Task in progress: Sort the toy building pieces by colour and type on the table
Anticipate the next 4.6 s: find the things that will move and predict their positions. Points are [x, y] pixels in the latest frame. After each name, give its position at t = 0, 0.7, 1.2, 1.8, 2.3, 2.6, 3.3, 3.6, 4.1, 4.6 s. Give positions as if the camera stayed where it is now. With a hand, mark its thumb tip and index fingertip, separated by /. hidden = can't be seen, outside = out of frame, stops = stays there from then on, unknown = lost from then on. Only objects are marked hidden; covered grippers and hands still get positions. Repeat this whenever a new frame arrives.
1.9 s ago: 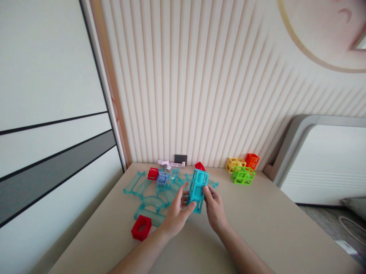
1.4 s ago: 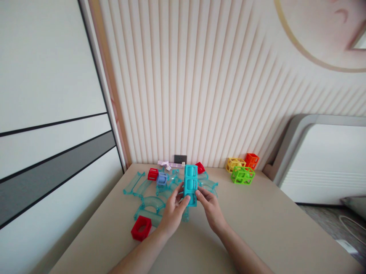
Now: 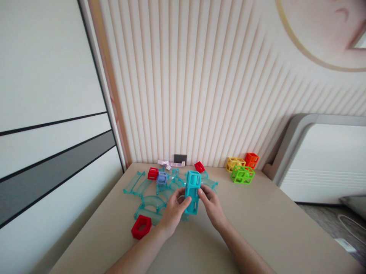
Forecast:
turquoise stack of cube blocks: [192, 193] [188, 193] [191, 198] [189, 196] [188, 189] [249, 164] [265, 175] stops
left hand: [190, 195]/[190, 190] [184, 198]/[183, 183] [185, 206]/[184, 190] [185, 206]/[181, 189] [188, 200]/[179, 187] [189, 203]/[189, 192] [196, 211]/[201, 209] [197, 212]/[201, 213] stops
right hand: [198, 189]/[193, 185] [193, 201]/[191, 188] [196, 208]/[193, 190] [193, 207]/[192, 189] [187, 203]/[190, 187] [239, 170]/[248, 167] [257, 179]/[266, 178] [251, 178]/[257, 170] [238, 177]/[240, 168] [246, 177]/[252, 167]

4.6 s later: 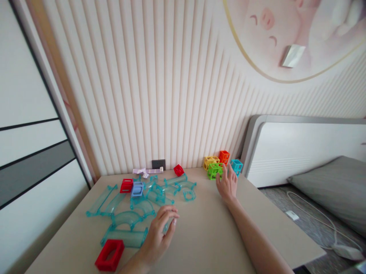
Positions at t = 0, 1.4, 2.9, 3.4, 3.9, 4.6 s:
red cube block: [109, 255] [114, 255] [119, 192] [121, 193] stops
red cube block: [178, 170] [178, 170] [177, 170] [178, 167] [179, 164] [141, 181]
left hand: [175, 219]/[179, 219] [125, 249]/[132, 229] [126, 178]/[129, 183] [125, 181]/[130, 181] [126, 184]/[130, 181] [124, 182]/[129, 179]
right hand: [220, 173]/[224, 164] [212, 177]/[210, 171] [175, 175]/[180, 170] [176, 171]/[180, 170] [177, 168]/[181, 163] [138, 189]/[141, 177]

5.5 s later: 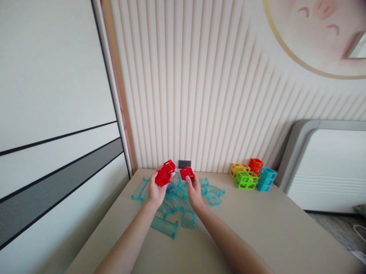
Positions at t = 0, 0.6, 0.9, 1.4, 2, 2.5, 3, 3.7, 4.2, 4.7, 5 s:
red cube block: [162, 177] [182, 202] [183, 204] [180, 202] [177, 200] [179, 204] [179, 209] [181, 212] [182, 214] [182, 202] [185, 201]
red cube block: [169, 167] [193, 188] [193, 189] [190, 191] [190, 193] [190, 195] [191, 195] [191, 197] [191, 196] [201, 188] [203, 188]
red cube block: [187, 174] [206, 187] [205, 188] [202, 190] [202, 190] [202, 192] [203, 193] [204, 194] [204, 195] [213, 186] [214, 187]
left hand: [159, 171]/[163, 166] [181, 191]/[187, 184] [181, 194]/[188, 184] [179, 191]/[188, 186] [176, 189]/[186, 187] [178, 192]/[187, 184] [177, 195]/[192, 191] [179, 197]/[193, 193] [178, 199]/[193, 193] [177, 192]/[182, 181] [181, 192]/[182, 186]
right hand: [188, 176]/[186, 172] [207, 192]/[208, 182] [206, 193]/[207, 183] [202, 196]/[203, 184] [204, 195]/[203, 179] [204, 194]/[202, 181] [201, 198]/[203, 180] [199, 200]/[204, 181] [200, 201]/[210, 178] [208, 188]/[212, 177] [211, 188]/[216, 178]

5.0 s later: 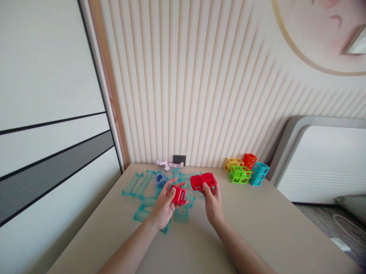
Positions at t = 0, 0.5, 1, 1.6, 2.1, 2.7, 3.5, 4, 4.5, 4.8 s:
red cube block: [178, 196] [180, 198] [174, 193] [173, 193] [177, 190] [174, 186] [174, 191] stops
red cube block: [197, 183] [191, 190] [188, 189] [186, 188] [189, 187] [186, 186] [186, 191] [188, 190] [187, 192] [186, 192]
red cube block: [209, 181] [202, 184] [200, 186] [199, 183] [202, 184] [198, 185] [199, 191] [200, 189] [199, 192] [198, 191]
left hand: [174, 187]/[176, 181] [176, 184]/[182, 187] [185, 198]/[175, 179] [183, 199]/[176, 184] [184, 197]/[175, 177] [180, 192]/[172, 176] [183, 193]/[173, 176] [183, 198]/[175, 176] [180, 192]/[173, 175] [183, 195]/[176, 177]
right hand: [205, 183]/[210, 173] [199, 187]/[202, 175] [196, 192]/[201, 175] [196, 193]/[200, 173] [197, 189]/[202, 173] [196, 188]/[193, 183] [192, 193]/[190, 182] [196, 188]/[190, 187] [193, 193]/[187, 189] [192, 195]/[187, 191]

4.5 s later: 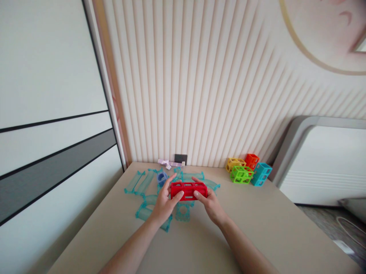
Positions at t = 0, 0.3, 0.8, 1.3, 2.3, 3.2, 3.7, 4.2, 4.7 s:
red cube block: [177, 191] [176, 191] [176, 191] [171, 189] [184, 191] [191, 187] [259, 186] [274, 196] [272, 197]
red cube block: [189, 191] [188, 190] [188, 191] [183, 188] [193, 184] [200, 182] [263, 181] [279, 191] [277, 190]
red cube block: [201, 191] [200, 190] [200, 190] [195, 187] [204, 178] [210, 177] [268, 176] [284, 185] [283, 184]
left hand: [182, 191]/[175, 174] [185, 194]/[178, 176] [185, 195]/[179, 178] [175, 182]/[171, 174] [188, 196]/[181, 176] [187, 194]/[186, 185] [188, 197]/[190, 198] stops
right hand: [195, 192]/[189, 188] [194, 194]/[189, 191] [194, 195]/[189, 192] [195, 194]/[189, 187] [206, 182]/[207, 177] [194, 189]/[199, 181] [255, 186]/[266, 182] [270, 194]/[281, 193] [273, 201]/[287, 195]

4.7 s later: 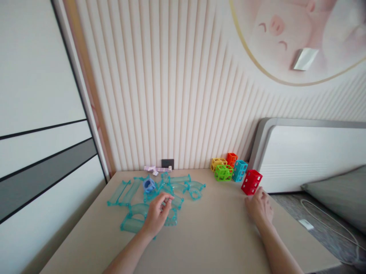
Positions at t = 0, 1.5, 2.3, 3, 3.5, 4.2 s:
periwinkle blue cube block: [149, 186] [148, 186] [158, 183] [168, 192] [163, 190] [234, 191]
left hand: [172, 200]/[174, 201] [147, 188]/[148, 188] [155, 189]/[156, 186] [166, 199]/[165, 184] [163, 195]/[160, 182] [166, 200]/[170, 198]
right hand: [249, 193]/[259, 186] [152, 199]/[150, 194] [160, 187]/[162, 179] [175, 184]/[167, 189] [165, 192]/[166, 182] [231, 193]/[236, 185]

